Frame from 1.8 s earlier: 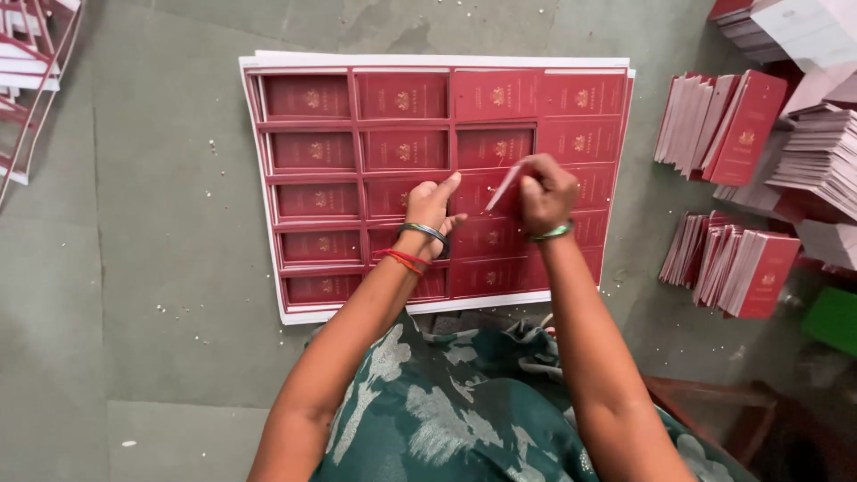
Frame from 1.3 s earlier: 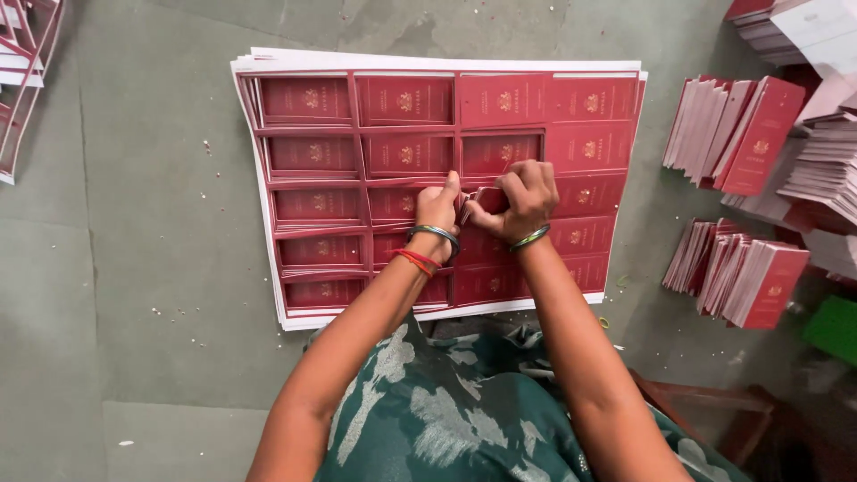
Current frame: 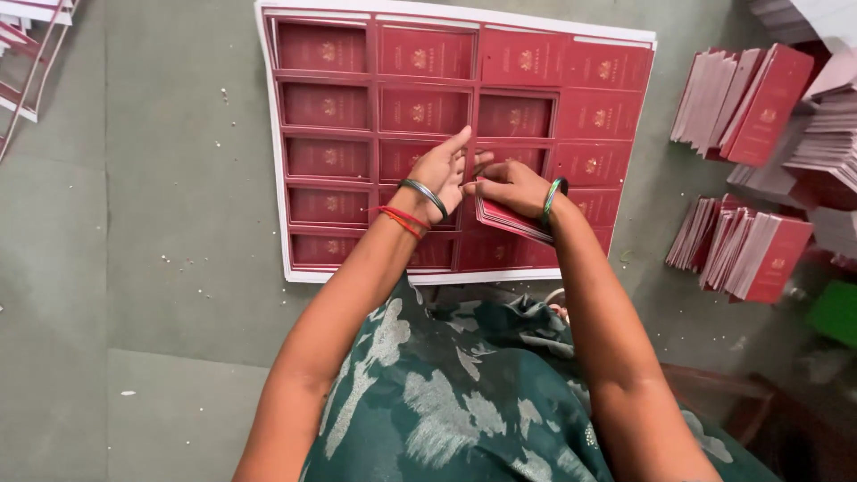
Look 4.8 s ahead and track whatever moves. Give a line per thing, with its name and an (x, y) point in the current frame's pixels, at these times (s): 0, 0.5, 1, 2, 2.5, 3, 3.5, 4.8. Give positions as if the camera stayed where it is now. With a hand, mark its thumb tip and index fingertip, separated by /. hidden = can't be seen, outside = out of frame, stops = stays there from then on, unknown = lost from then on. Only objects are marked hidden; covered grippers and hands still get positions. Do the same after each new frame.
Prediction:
thick bunch of red tags: (512, 218) (511, 212) (511, 207) (493, 214) (493, 214) (485, 220) (496, 225) (519, 224)
left hand: (462, 130)/(471, 139) (460, 131)/(476, 141) (447, 202)/(448, 195) (456, 184)/(455, 213) (465, 190)/(464, 220) (465, 190)/(460, 218) (459, 190)/(450, 220) (461, 193)/(454, 207)
right hand: (473, 187)/(475, 190) (473, 178)/(470, 191) (470, 175)/(479, 190) (475, 207)/(498, 195) (470, 210)/(504, 205) (462, 220)/(484, 198) (492, 221)/(498, 205) (470, 221)/(496, 207)

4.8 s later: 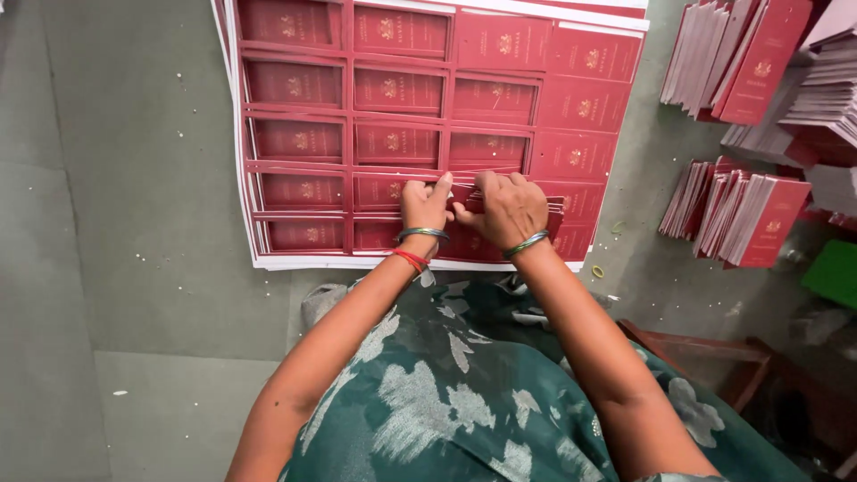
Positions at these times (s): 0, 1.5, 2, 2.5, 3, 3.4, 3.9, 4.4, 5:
thick bunch of red tags: (509, 206) (500, 210) (548, 178) (494, 255) (496, 243) (500, 240) (484, 252) stops
red and white die-cut sheet frame: (439, 137) (435, 142) (446, 140) (446, 147) (453, 141) (453, 144) (457, 144) stops
left hand: (449, 174)/(443, 188) (448, 173)/(449, 196) (454, 184)/(461, 192) (451, 181)/(456, 201) (450, 244)/(450, 231) (454, 221)/(454, 243) (456, 217)/(455, 247) (452, 221)/(449, 254) (456, 220)/(455, 256)
right hand: (458, 204)/(484, 189) (455, 224)/(486, 211) (547, 161)/(557, 158) (470, 246)/(483, 232) (469, 236)/(480, 233) (487, 240)/(492, 217) (470, 269)/(478, 227) (461, 274)/(482, 239) (461, 272)/(476, 237)

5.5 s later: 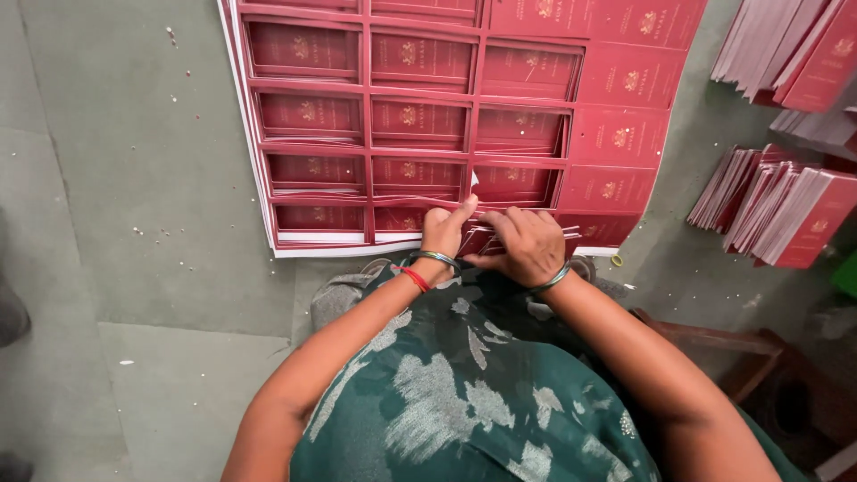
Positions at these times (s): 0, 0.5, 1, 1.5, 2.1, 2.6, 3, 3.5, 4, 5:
thick bunch of red tags: (495, 240) (516, 239) (514, 243) (563, 218) (505, 246) (518, 238) (641, 185) (593, 169) (459, 193) (398, 277)
red and white die-cut sheet frame: (471, 120) (468, 115) (472, 117) (474, 123) (469, 122) (470, 127) (471, 111) (448, 110) stops
left hand: (470, 198)/(462, 228) (470, 196)/(462, 229) (464, 194)/(458, 230) (479, 201)/(460, 233) (469, 202)/(457, 234) (472, 204)/(483, 222) (478, 215)/(481, 222) (481, 242)/(478, 215) (467, 207)/(477, 185) (398, 292)/(439, 263)
right hand: (466, 257)/(486, 216) (474, 249)/(495, 227) (492, 249)/(520, 225) (591, 184)/(553, 192) (459, 240)/(496, 216) (507, 235)/(528, 216) (704, 145)/(653, 162) (698, 132)/(617, 152) (508, 130)/(482, 149) (402, 273)/(392, 213)

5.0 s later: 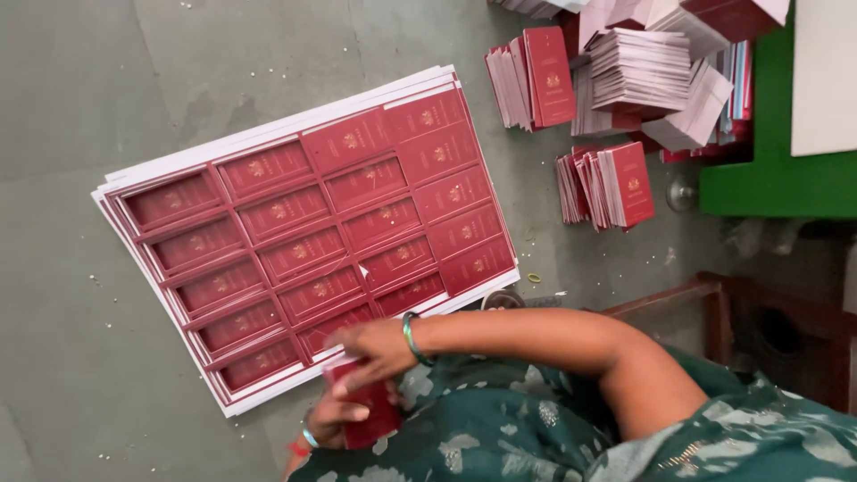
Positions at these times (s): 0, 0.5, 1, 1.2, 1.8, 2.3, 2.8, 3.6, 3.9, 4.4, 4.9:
thick bunch of red tags: (364, 399) (407, 245) (550, 192) (567, 168) (657, 212) (642, 234) (642, 234) (642, 234) hidden hidden hidden
thin bunch of red tags: (348, 141) (348, 141) (348, 141) (348, 141) (348, 141) (348, 141) (348, 141) (335, 192) (338, 195) (339, 202) (339, 209)
red and white die-cut sheet frame: (335, 236) (335, 236) (335, 236) (335, 236) (335, 236) (335, 236) (335, 236) (329, 267) (334, 269) stops
left hand: (353, 410)/(384, 370) (476, 284)/(448, 212) (636, 230)/(625, 173) (626, 234)/(592, 169) (385, 205)/(387, 205) (310, 210)/(294, 198) (300, 186)/(282, 172) (286, 165)/(294, 199) (291, 165)/(304, 200) stops
right hand: (347, 393)/(328, 347) (464, 350)/(450, 225) (572, 272)/(609, 166) (600, 234)/(625, 162) (700, 214)/(718, 188) (611, 185)/(621, 136) (359, 193)/(332, 148) (362, 201)/(337, 165) (364, 191)/(322, 169) (368, 200)/(321, 174) (359, 200)/(341, 189)

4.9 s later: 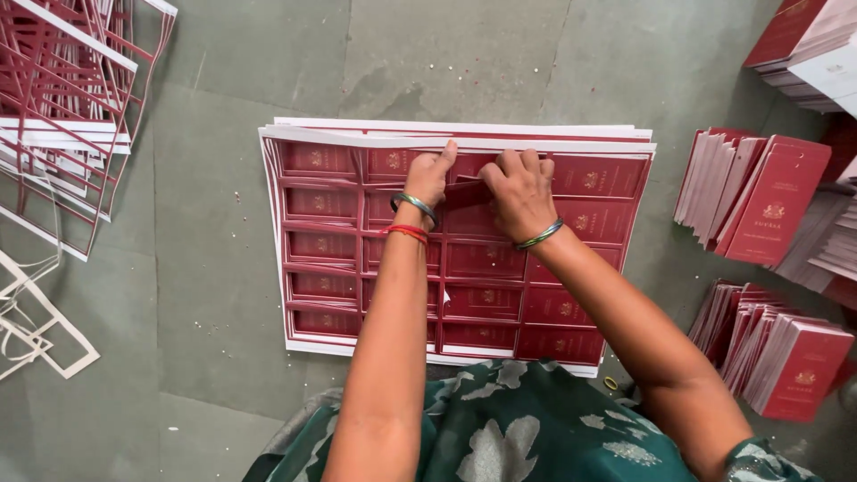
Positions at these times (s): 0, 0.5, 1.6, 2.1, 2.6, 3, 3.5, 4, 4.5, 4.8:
thin bunch of red tags: (475, 194) (536, 169) (487, 204) (486, 201) (490, 202) (488, 202) (504, 213) (506, 213) (620, 191) (574, 217)
red and white die-cut sheet frame: (446, 249) (448, 257) (449, 259) (451, 257) (453, 255) (454, 260) (453, 253) (445, 254) (426, 234) (437, 239)
left hand: (453, 140)/(448, 172) (456, 184)/(459, 174) (461, 171)/(455, 193) (459, 193)/(466, 186) (453, 156)/(452, 188) (462, 168)/(466, 184) (467, 183)/(456, 173) (448, 183)/(440, 167) (435, 161)/(443, 161) (430, 158)/(440, 158)
right hand: (499, 193)/(486, 176) (544, 162)/(541, 165) (501, 158)/(503, 165) (501, 153)/(498, 158) (465, 178)/(495, 167) (463, 184)/(488, 158) (491, 161)/(499, 143) (499, 153)/(504, 147) (609, 121)/(605, 111) (554, 198)/(574, 177)

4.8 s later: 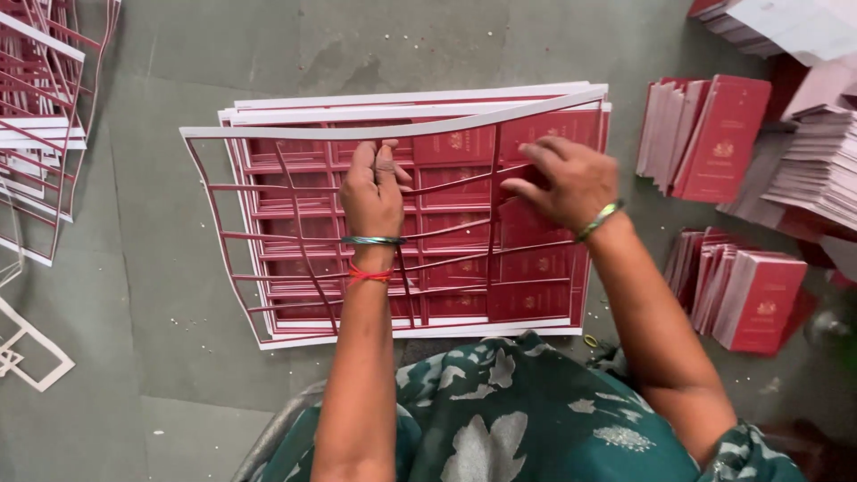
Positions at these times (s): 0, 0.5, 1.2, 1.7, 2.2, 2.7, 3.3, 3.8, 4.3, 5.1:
thin bunch of red tags: (538, 191) (543, 237) (541, 348) (721, 373) (564, 271) (569, 280) (623, 267) (625, 238) (533, 332) (478, 266)
red and white die-cut sheet frame: (402, 228) (376, 240) (404, 264) (415, 262) (323, 286) outside (70, 278) stops
left hand: (385, 146)/(396, 145) (395, 173)/(389, 176) (386, 173)/(381, 185) (226, 163)/(254, 168) (151, 147)/(186, 132) outside (337, 124)/(323, 87) (521, 248)/(523, 226) (498, 245)/(548, 274) (477, 257)/(476, 223)
right hand: (514, 178)/(533, 155) (527, 205)/(538, 195) (512, 326)/(508, 277) (633, 309)/(629, 281) (527, 234)/(515, 212) (545, 232)/(561, 221) (598, 231)/(612, 211) (638, 185)/(619, 194) (492, 328)/(511, 305) (516, 230)/(524, 232)

